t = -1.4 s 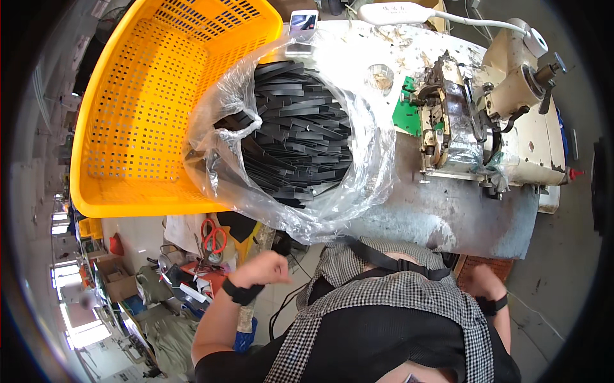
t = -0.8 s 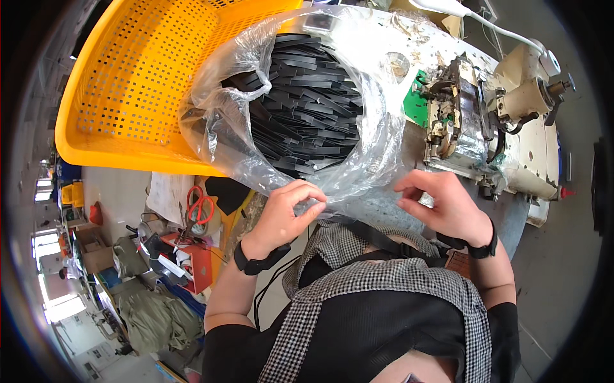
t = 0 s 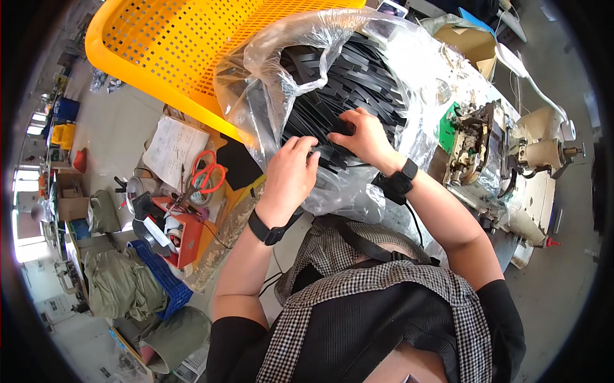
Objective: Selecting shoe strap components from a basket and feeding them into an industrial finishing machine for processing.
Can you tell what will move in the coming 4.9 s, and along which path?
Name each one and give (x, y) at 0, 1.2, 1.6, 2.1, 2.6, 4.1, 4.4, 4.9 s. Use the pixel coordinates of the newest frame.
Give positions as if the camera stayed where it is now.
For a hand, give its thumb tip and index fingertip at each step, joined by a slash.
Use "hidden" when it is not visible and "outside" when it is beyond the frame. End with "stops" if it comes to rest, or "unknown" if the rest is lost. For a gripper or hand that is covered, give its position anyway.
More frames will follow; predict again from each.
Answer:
bundle of black straps: hidden (314, 132) (312, 131) (342, 110) (416, 170) (413, 181) (411, 182) (411, 186)
left hand: (315, 154)/(313, 142) (289, 130)/(301, 116) (296, 138)/(309, 117) (333, 119)/(336, 108) (420, 147)/(436, 173) (424, 157)/(428, 179) (423, 153)/(428, 175) (424, 161)/(427, 167)
right hand: (333, 137)/(342, 117) (330, 149)/(332, 137) (319, 145)/(325, 138) (376, 115)/(359, 123) (441, 155)/(435, 156) (433, 172)/(434, 162) (435, 172)/(437, 165) (437, 178)/(440, 172)

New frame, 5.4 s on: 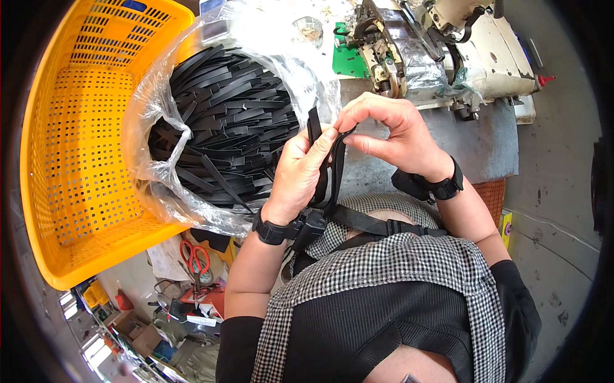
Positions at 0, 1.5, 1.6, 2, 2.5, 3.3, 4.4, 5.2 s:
bundle of black straps: (331, 168) (334, 176) (334, 176) (337, 176) (339, 176) (316, 178) (220, 213) (222, 220)
left hand: (329, 129)/(341, 131) (300, 118)/(326, 137) (304, 120)/(329, 136) (336, 142)/(344, 140) (338, 151)/(347, 156) (322, 209)/(318, 171) (204, 199)/(215, 193) (220, 203)/(225, 202)
right hand: (352, 142)/(347, 129) (360, 147)/(353, 136) (359, 148)/(353, 136) (358, 138)/(354, 125) (353, 152)/(335, 127) (339, 207)/(323, 189) (249, 216)/(246, 211) (232, 170)/(229, 155)

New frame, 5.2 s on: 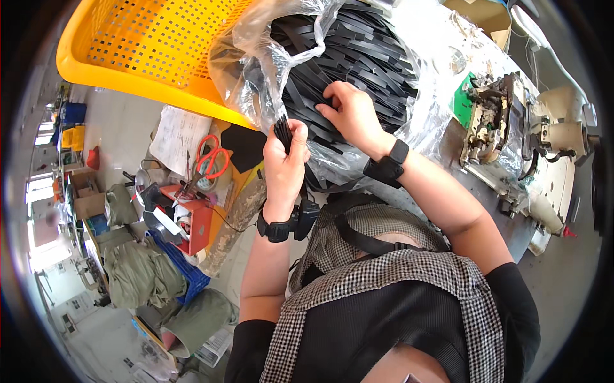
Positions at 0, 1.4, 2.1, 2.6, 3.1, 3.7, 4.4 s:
bundle of black straps: (288, 142) (380, 141) (379, 136) (378, 138) (386, 143) (406, 151) (352, 156)
left hand: (302, 126)/(303, 129) (411, 146)/(407, 145) (410, 131)/(406, 135) (407, 136)/(409, 137) (414, 143)/(413, 145) (428, 161)/(404, 148) (358, 135)/(374, 146)
right hand: (321, 109)/(329, 94) (422, 138)/(423, 134) (430, 139)/(426, 137) (429, 139)/(430, 136) (431, 145)/(432, 130) (429, 164)/(425, 147) (356, 204)/(361, 159)

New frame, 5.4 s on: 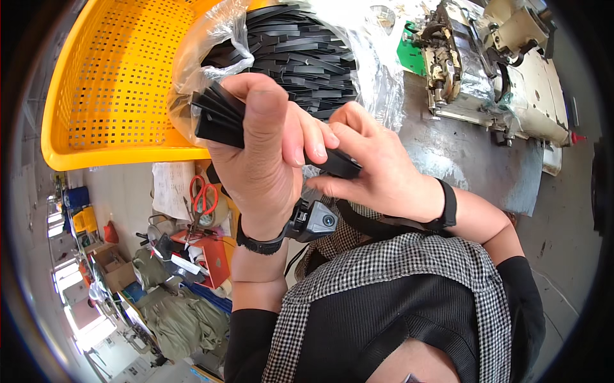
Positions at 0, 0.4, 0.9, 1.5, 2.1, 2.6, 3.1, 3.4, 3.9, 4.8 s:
bundle of black straps: (278, 139) (291, 137) (290, 156) (264, 225) (246, 178) (256, 153) (252, 149) (248, 147) (250, 147) (253, 148)
left hand: (249, 96)/(272, 91) (296, 100)/(312, 111) (269, 146)/(298, 158) (188, 233)/(232, 227) (267, 163)/(267, 166) (273, 143)/(273, 135) (269, 141)/(270, 137) (265, 138)/(267, 139) (267, 137)/(269, 142) (271, 139)/(272, 144)
right hand: (322, 175)/(321, 134) (324, 183)/(323, 160) (324, 193)/(324, 175) (327, 236)/(306, 206) (319, 121)/(314, 104) (299, 131)/(304, 123) (290, 136)/(294, 136) (285, 137)/(290, 136) (298, 136)/(303, 134) (299, 129)/(305, 126)

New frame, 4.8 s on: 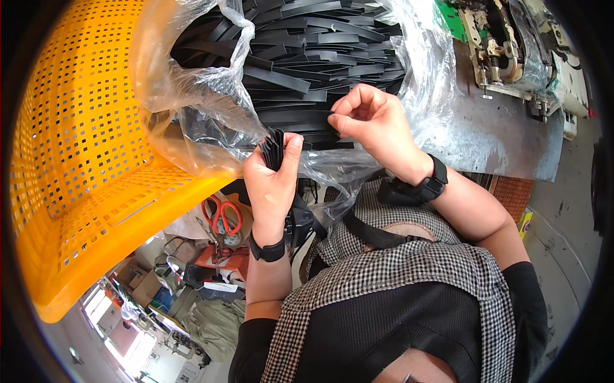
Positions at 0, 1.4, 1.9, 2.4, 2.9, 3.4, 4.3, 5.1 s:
bundle of black straps: (273, 155) (312, 141) (297, 132) (291, 131) (310, 130) (481, 149) (514, 126) (508, 130)
small bunch of black straps: hidden (340, 111) (329, 101) (332, 107) (387, 148) (525, 157) (540, 149) (552, 151)
left hand: (296, 139)/(296, 144) (307, 146)/(315, 117) (301, 135)/(303, 110) (309, 123)/(296, 115) (384, 128)/(370, 120) (511, 158)/(504, 151) (534, 146)/(525, 140) (522, 142)/(512, 141)
right hand: (332, 122)/(340, 117) (359, 99)/(359, 102) (346, 129)/(347, 115) (360, 105)/(354, 109) (469, 173)/(471, 157) (550, 139)/(553, 123) (561, 137)/(567, 130) (569, 134)/(575, 129)

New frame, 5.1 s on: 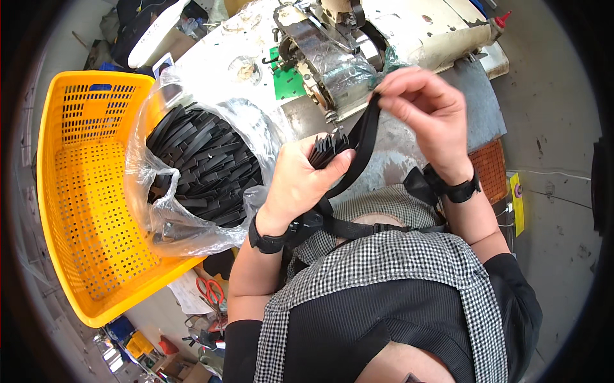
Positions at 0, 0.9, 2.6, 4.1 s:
bundle of black straps: (324, 158) (281, 165) (271, 236) (360, 207)
left hand: (347, 156)/(340, 161) (309, 131)/(307, 138) (261, 228)/(279, 235) (383, 202)/(390, 212)

